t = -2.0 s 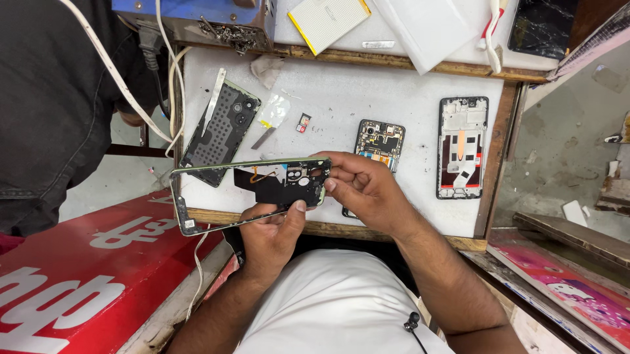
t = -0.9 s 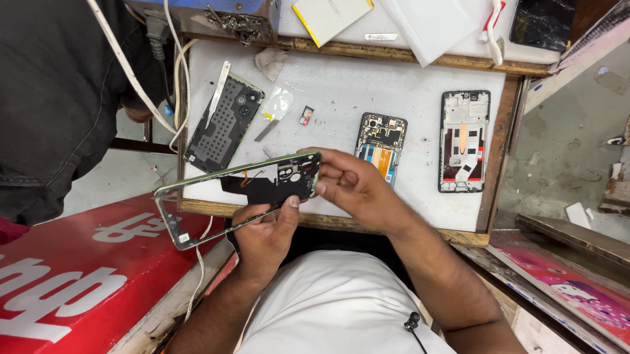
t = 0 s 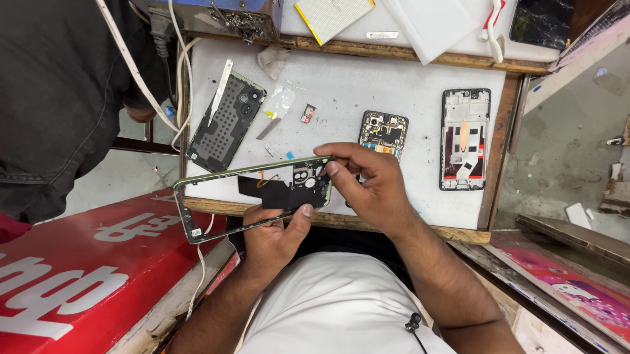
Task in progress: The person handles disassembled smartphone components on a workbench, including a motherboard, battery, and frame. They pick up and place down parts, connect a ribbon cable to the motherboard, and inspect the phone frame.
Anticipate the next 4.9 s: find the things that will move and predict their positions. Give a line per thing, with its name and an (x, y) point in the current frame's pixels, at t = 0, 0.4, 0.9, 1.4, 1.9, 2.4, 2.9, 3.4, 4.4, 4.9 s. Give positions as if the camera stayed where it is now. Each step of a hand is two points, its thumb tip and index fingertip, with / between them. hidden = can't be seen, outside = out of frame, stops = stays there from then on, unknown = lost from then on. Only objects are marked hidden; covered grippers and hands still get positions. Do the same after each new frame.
green-edged hollow phone frame: (254, 194) (274, 195) (283, 195) (278, 186) (270, 181) (267, 183) (272, 175) (278, 148) (321, 167) (319, 166)
left hand: (308, 210)/(310, 202) (318, 212)/(318, 210) (324, 218)/(323, 213) (318, 216)/(315, 214) (308, 213)/(309, 211) (305, 207)/(305, 204) (309, 210)/(309, 210) (300, 194)/(287, 162) (321, 209)/(307, 163) (321, 210)/(308, 164)
right hand: (330, 167)/(320, 152) (338, 158)/(331, 153) (331, 169)/(341, 168) (337, 174)/(336, 171) (337, 176)/(326, 168) (338, 182)/(322, 164) (345, 171)/(336, 163) (343, 182)/(335, 155) (351, 155)/(345, 146) (350, 159)/(342, 149)

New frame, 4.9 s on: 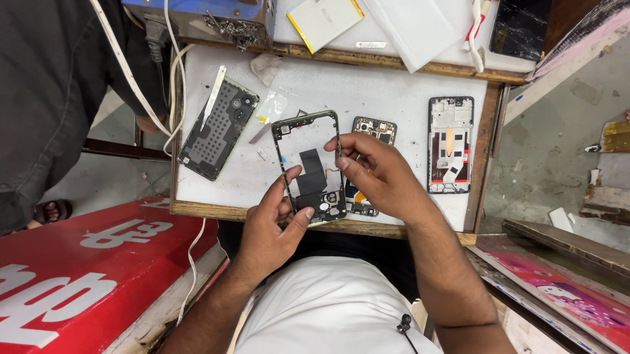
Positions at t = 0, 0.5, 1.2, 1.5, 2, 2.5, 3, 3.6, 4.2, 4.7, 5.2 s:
green-edged hollow phone frame: (309, 168) (307, 165) (317, 166) (319, 172) (320, 167) (316, 167) (313, 164) (311, 160) (318, 162) (321, 167) (324, 174)
right hand: (339, 162)/(331, 151) (339, 157)/(332, 154) (348, 152)/(343, 152) (354, 136)/(343, 155) (346, 131)/(347, 155) (346, 130)/(344, 146) (343, 132)/(340, 150) (340, 136)/(333, 133) (350, 120)/(340, 136) (350, 138)/(341, 109) (354, 160)/(344, 114)

